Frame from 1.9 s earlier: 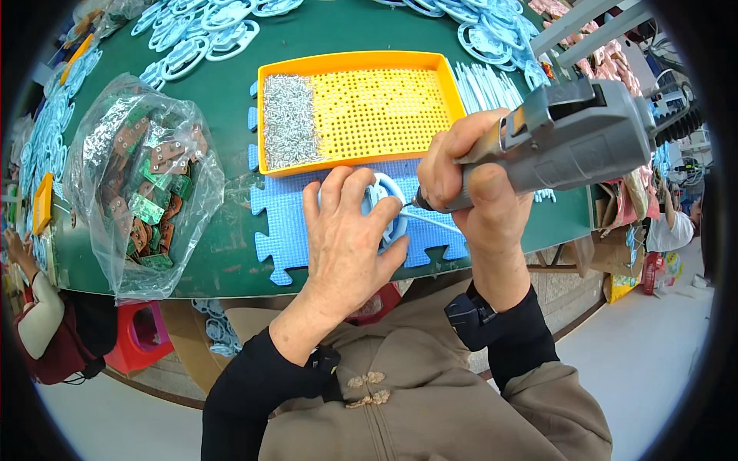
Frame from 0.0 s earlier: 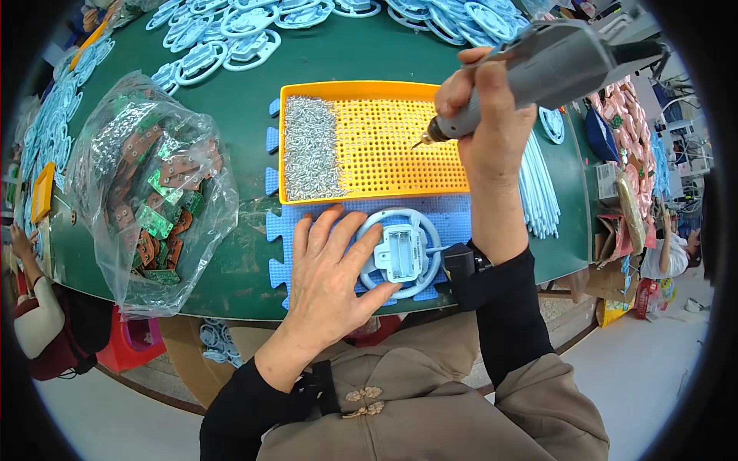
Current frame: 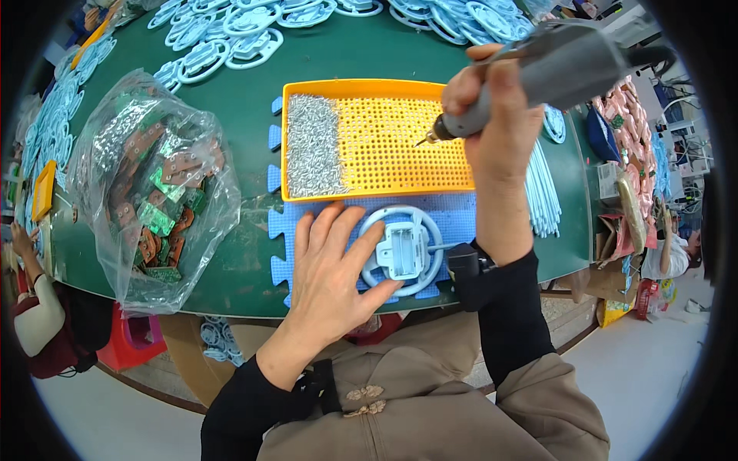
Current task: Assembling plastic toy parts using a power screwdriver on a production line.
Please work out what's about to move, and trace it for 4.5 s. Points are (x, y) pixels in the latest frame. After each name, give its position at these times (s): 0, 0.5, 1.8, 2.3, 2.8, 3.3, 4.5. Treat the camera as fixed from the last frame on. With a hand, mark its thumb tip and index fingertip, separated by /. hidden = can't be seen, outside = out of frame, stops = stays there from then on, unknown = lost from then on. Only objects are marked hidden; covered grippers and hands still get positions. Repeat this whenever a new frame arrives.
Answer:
gray power screwdriver: (540, 78) (510, 206) (556, 90) (536, 78) (558, 86) (541, 164) (493, 111)
right hand: (497, 64)/(473, 52) (389, 287)/(381, 199) (500, 81)/(482, 66) (487, 66)/(467, 60) (523, 66)/(488, 53) (492, 192)/(439, 135) (379, 147)/(396, 154)

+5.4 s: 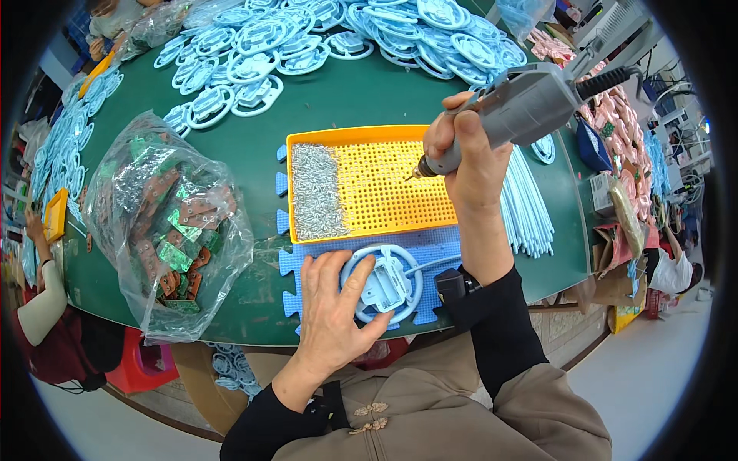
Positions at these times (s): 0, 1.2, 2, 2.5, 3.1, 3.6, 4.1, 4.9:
gray power screwdriver: (513, 113) (528, 117) (547, 356) (501, 338) (438, 311) (409, 301) (526, 328) (581, 145)
blue toy wheel assembly with rod: (383, 284) (377, 273) (381, 254) (379, 250) (394, 240) (374, 241) (333, 277) (263, 37)
left hand: (380, 314)/(370, 260) (362, 291)/(351, 268) (379, 334)/(373, 330) (390, 317)/(369, 257) (382, 293)/(373, 259) (387, 296)/(376, 259) (350, 334)/(325, 293) (226, 133)/(224, 93)
right hand: (461, 110)/(449, 99) (475, 100)/(468, 97) (492, 428)/(418, 318) (439, 396)/(403, 295) (359, 330)/(356, 292) (350, 339)/(360, 298) (470, 405)/(429, 308) (536, 148)/(548, 111)

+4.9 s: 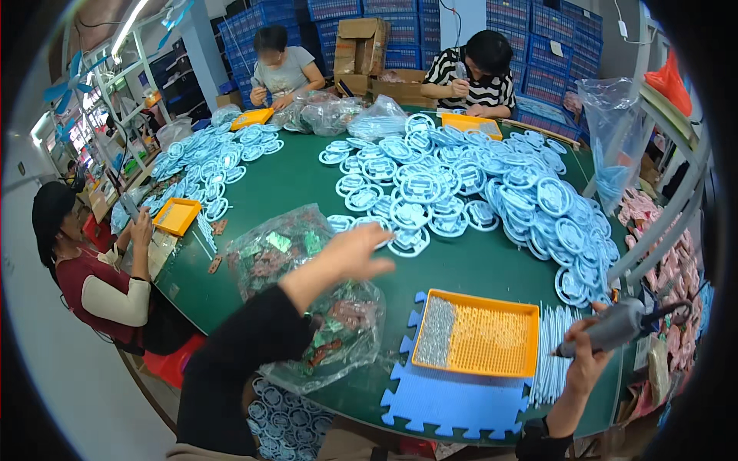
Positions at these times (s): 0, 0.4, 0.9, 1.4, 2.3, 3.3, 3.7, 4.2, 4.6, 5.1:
gray power screwdriver: (609, 328) (619, 333) (629, 336) (608, 319) (588, 331) (558, 326) (550, 325) (522, 287) stops
light blue plastic wheel frame: hidden hidden hidden (468, 213) (413, 260) (428, 258) (444, 392) (438, 394) (445, 395) (454, 405)
light blue plastic wheel frame: hidden hidden hidden hidden (424, 275) (391, 243) stops
left hand: (387, 267)/(391, 235) (415, 206)/(381, 192) (493, 214)/(494, 193) (463, 237)/(474, 205) (394, 272)/(420, 260) (405, 263)/(412, 264) (413, 404)/(433, 395) (403, 419)/(416, 384) (416, 411)/(426, 377) (445, 423)/(456, 387)
right hand: (577, 332)/(596, 303) (594, 338)/(612, 310) (592, 349)/(614, 315) (571, 334)/(598, 296) (548, 345)/(578, 304) (525, 338)/(551, 298) (516, 344)/(539, 307) (494, 374)/(524, 337) (458, 420)/(472, 397) (464, 433)/(478, 412)

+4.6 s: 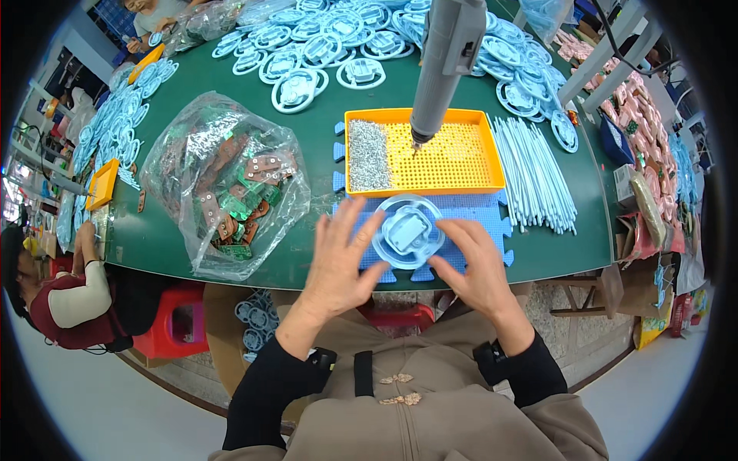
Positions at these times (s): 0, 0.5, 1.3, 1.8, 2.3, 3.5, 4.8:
light blue plastic wheel frame: (407, 230) (421, 237) (418, 230) (418, 230) (418, 230) (420, 224) (428, 233)
small brown and green circuit board: hidden hidden hidden (258, 193) (390, 243) (422, 229) (429, 230)
left hand: (383, 265)/(376, 214) (422, 270)/(417, 217) (263, 212)/(264, 197) (269, 200)/(268, 179) (360, 217)/(392, 213) (404, 268)/(412, 250) (423, 270)/(425, 251)
right hand: (437, 263)/(443, 227) (450, 279)/(457, 247) (520, 153)/(527, 151) (525, 162)/(534, 159) (411, 243)/(406, 231) (429, 231)/(428, 227) (544, 169)/(546, 155)

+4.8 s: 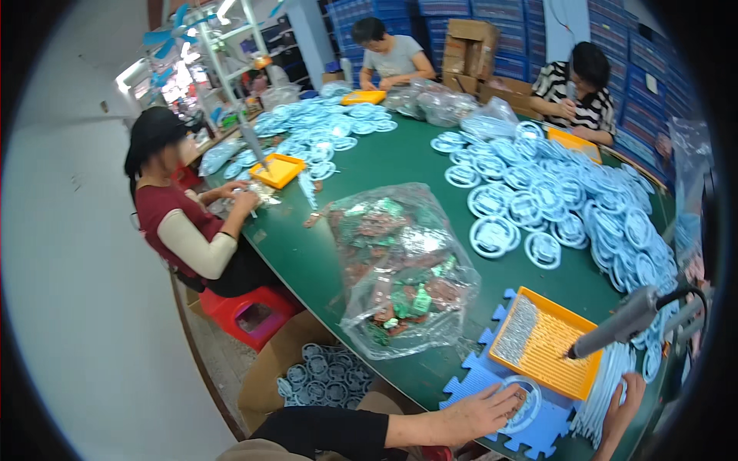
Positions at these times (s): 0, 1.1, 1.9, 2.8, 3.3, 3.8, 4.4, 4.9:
small brown and green circuit board: (515, 402) (515, 396) (516, 395) (509, 389) (507, 396) (515, 390) (511, 395) (501, 408)
thin light blue plastic rod: hidden (622, 380) (585, 421) (560, 428) (543, 429) (548, 424) (543, 425) (531, 437)
right hand: (617, 388)/(625, 377) (621, 373)/(624, 377) (581, 424)/(581, 420) (551, 425)/(551, 418) (535, 425)/(535, 417) (531, 427)/(527, 408) (525, 428)/(522, 410) (515, 440)/(508, 421)

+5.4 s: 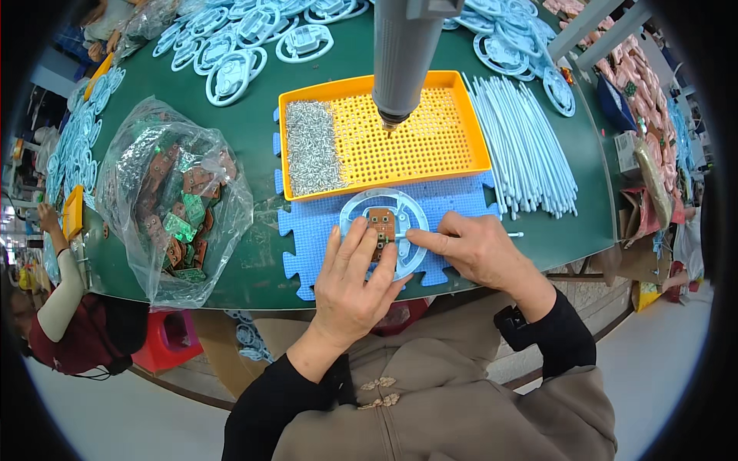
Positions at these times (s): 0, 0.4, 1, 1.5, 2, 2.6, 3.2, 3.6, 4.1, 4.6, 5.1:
gray power screwdriver: (406, 52) (406, 52) (406, 52) (406, 52) outside (410, 28) (534, 40) (527, 170) (503, 157) (479, 132) (431, 24)
right hand: (438, 250)/(413, 234) (437, 255)/(411, 237) (438, 251)/(414, 234) (471, 174)/(465, 112) (350, 48)/(344, 10) (338, 52)/(346, 49) (437, 14)/(404, 12) (412, 217)/(410, 159) (385, 205)/(406, 195) (385, 189)/(402, 179) (359, 34)/(363, 32)

